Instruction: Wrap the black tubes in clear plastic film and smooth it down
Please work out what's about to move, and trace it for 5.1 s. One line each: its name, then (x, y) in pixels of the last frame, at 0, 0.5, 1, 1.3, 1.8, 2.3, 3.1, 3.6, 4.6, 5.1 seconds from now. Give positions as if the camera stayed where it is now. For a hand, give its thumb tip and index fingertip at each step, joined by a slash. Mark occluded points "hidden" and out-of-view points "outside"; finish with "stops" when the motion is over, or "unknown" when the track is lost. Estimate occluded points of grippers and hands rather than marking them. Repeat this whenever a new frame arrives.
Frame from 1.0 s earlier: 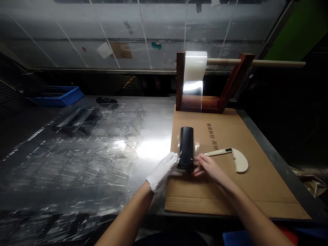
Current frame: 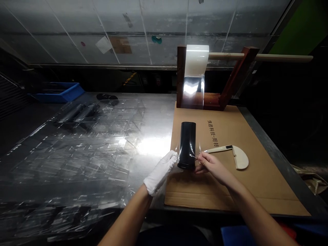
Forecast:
black plastic tube: (188, 146) (188, 146) (188, 146) (188, 146) (188, 146) (188, 146) (188, 146) (188, 146) (194, 149) (193, 149)
left hand: (179, 156)/(176, 161) (179, 157)/(178, 162) (179, 156)/(177, 161) (179, 156)/(178, 161) (181, 157)/(180, 163) (181, 157)/(179, 163) (180, 157)/(179, 164) (181, 157)/(180, 164) (183, 160)/(183, 167) (182, 161)/(185, 167)
right hand: (196, 156)/(198, 161) (196, 157)/(199, 162) (195, 156)/(198, 162) (196, 157)/(199, 163) (198, 159)/(204, 164) (199, 157)/(202, 164) (198, 160)/(204, 165) (199, 160)/(204, 166) (201, 161)/(202, 164) (201, 165)/(197, 162)

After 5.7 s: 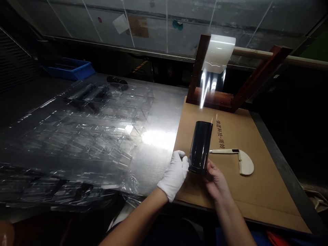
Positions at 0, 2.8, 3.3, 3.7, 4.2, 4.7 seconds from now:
black plastic tube: (201, 147) (201, 151) (199, 150) (195, 149) (191, 148) (190, 147)
clear plastic film sheet: (202, 139) (202, 140) (200, 140) (197, 140) (193, 140) (193, 141)
cream utility knife: (224, 151) (224, 151) (224, 151) (224, 151) (231, 134) (229, 125)
left hand: (187, 158)/(187, 156) (195, 165)/(194, 153) (192, 164)/(194, 151) unknown
right hand: (206, 163)/(202, 158) (204, 144)/(213, 125) (209, 144)/(219, 124) (214, 144)/(213, 136) (230, 135)/(225, 134) (218, 124)/(215, 120)

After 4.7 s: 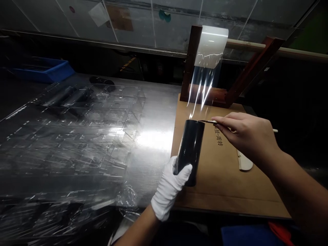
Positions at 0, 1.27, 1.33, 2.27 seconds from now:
black plastic tube: (190, 152) (191, 156) (192, 156) (199, 160)
clear plastic film sheet: (192, 143) (193, 148) (193, 148) (200, 158)
cream utility knife: (231, 126) (218, 123) (215, 123) hidden
left hand: (190, 164)/(188, 162) (188, 166)/(190, 167) (188, 166)/(190, 168) (197, 184)/(190, 178)
right hand: (218, 124)/(214, 120) (211, 125)/(206, 124) (211, 125)/(205, 123) unknown

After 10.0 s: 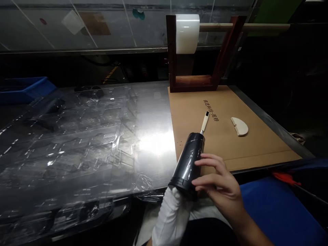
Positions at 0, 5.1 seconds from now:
right hand: (197, 188)/(195, 186) (130, 223)/(119, 209)

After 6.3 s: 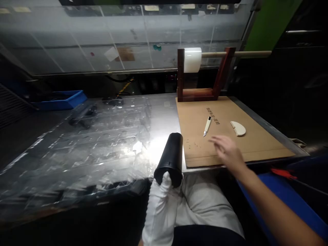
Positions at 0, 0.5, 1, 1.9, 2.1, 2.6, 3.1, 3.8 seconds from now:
black plastic tube: (170, 160) (192, 155) (191, 163) (189, 168) (189, 167) (188, 168) (187, 162) (185, 152)
cream half-round scraper: (238, 128) (239, 127) (220, 146) (196, 146) (196, 134) (196, 142) (201, 140) (201, 139)
left hand: (164, 172)/(165, 163) (192, 165)/(190, 169) (194, 176)/(188, 180) (181, 171)/(181, 170) (181, 170)/(181, 169) (182, 172)/(183, 172) unknown
right hand: (215, 144)/(207, 140) (234, 128)/(243, 126) (216, 143)/(218, 141) (198, 147)/(191, 138) (198, 145)/(193, 137) (197, 145)/(191, 138) (200, 143)/(198, 137) (202, 136)/(201, 132)

